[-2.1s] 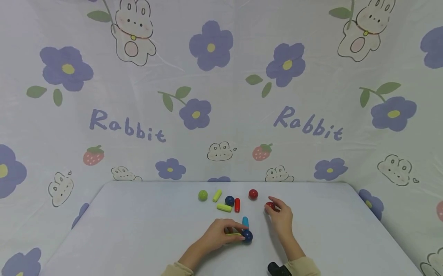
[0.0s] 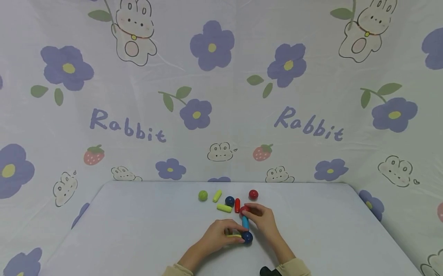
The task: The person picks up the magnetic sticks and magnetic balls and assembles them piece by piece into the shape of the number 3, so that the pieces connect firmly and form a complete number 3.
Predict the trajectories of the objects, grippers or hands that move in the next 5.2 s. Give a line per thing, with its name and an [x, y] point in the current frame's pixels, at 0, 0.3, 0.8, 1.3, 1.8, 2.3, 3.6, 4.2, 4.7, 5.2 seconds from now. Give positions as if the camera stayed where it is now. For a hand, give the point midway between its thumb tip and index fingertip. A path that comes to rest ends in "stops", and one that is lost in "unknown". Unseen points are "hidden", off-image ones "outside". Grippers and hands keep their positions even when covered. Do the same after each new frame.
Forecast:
red magnetic stick: [237, 205] [237, 205] [237, 205] [237, 205] [237, 204] [238, 204] [246, 200] stops
right hand: [246, 201] [246, 201] [247, 200] [245, 196] [239, 195] [239, 196] [248, 191] stops

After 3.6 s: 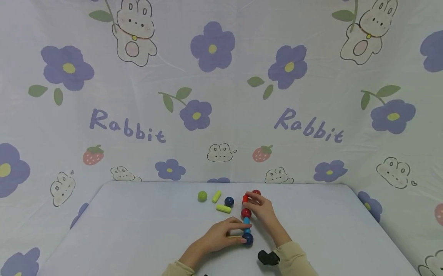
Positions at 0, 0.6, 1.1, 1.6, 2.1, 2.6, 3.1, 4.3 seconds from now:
red magnetic ball: [256, 193] [256, 193] [256, 193] [256, 193] [256, 193] [257, 194] [257, 195] [246, 189]
right hand: [247, 192] [248, 194] [247, 194] [248, 194] [248, 193] [253, 185] [257, 188] [249, 186]

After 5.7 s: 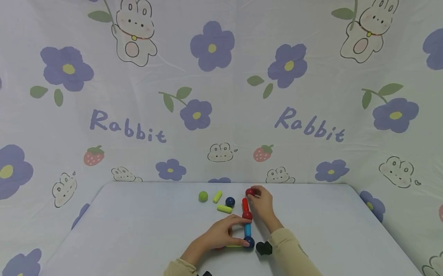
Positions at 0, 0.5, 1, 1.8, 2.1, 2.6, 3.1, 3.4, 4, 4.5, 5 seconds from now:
dark blue magnetic ball: [230, 202] [230, 202] [230, 202] [230, 202] [230, 202] [230, 202] [230, 202] [230, 201] [218, 196] [191, 193] [206, 205]
left hand: [250, 223] [250, 223] [250, 223] [250, 223] [248, 219] [235, 197] [234, 192] [235, 194] [223, 190] [199, 186] [212, 198]

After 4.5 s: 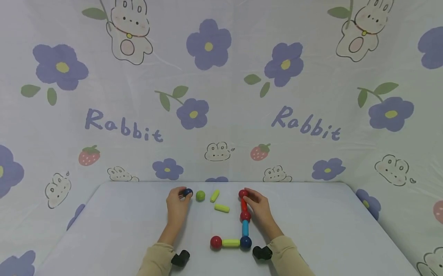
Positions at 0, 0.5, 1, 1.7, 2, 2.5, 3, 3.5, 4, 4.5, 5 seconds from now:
dark blue magnetic ball: [188, 193] [202, 205] [204, 209] stops
yellow-green magnetic stick: [221, 208] [221, 208] [221, 208] [221, 208] [221, 208] [221, 208] [224, 208] [225, 205] [228, 201] [229, 197] [231, 196]
left hand: [196, 186] [209, 198] [211, 200] [219, 196] [225, 196] [228, 199] [228, 201] [229, 199] [231, 194] [233, 191] [235, 190]

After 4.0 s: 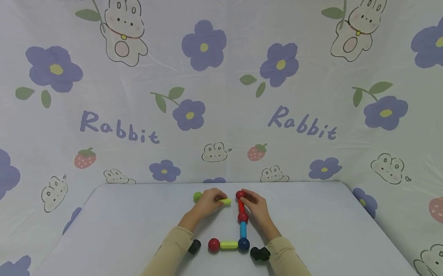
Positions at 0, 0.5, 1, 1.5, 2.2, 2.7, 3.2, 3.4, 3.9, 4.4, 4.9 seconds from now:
green magnetic ball: [197, 197] [197, 197] [197, 197] [197, 197] [197, 197] [197, 197] [197, 196] [198, 197] [197, 197] [203, 192] [211, 193]
left hand: [229, 195] [231, 192] [232, 191] [233, 191] [227, 186] [214, 181] [208, 189] [207, 190] [206, 190] [211, 187] [218, 187]

